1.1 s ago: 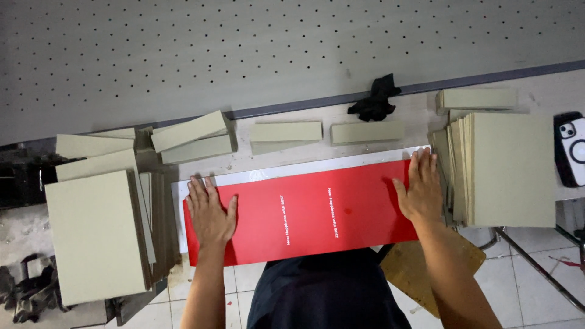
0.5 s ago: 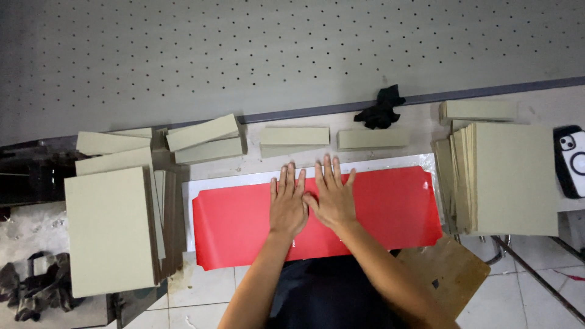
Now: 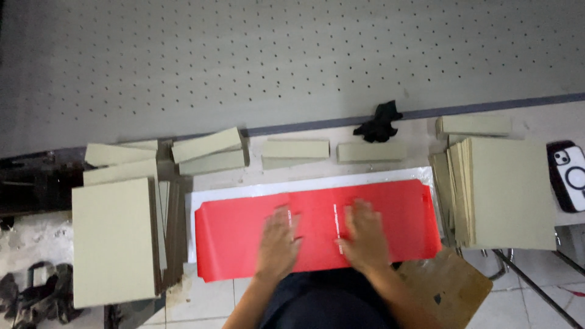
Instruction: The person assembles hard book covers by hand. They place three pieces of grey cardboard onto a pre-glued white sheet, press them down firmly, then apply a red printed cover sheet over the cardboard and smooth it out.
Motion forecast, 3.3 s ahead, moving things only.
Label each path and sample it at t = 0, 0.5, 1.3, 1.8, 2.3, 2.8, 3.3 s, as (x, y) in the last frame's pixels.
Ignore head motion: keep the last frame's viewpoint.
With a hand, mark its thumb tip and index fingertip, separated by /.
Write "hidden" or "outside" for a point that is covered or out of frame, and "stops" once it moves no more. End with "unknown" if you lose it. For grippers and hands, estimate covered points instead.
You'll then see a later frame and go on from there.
red printed cover sheet: (315, 229) (315, 229) (315, 229) (315, 229) (315, 229) (321, 233) (312, 121)
left hand: (301, 237)/(297, 212) (276, 234)/(259, 210) (231, 235)/(201, 218) (276, 237)/(264, 211) (253, 288)/(238, 239) (210, 273)/(201, 267) (158, 135)/(146, 106)
right hand: (334, 240)/(348, 205) (358, 222)/(383, 197) (398, 212)/(422, 192) (377, 220)/(394, 193) (393, 270)/(404, 231) (425, 250)/(435, 240) (450, 92)/(472, 59)

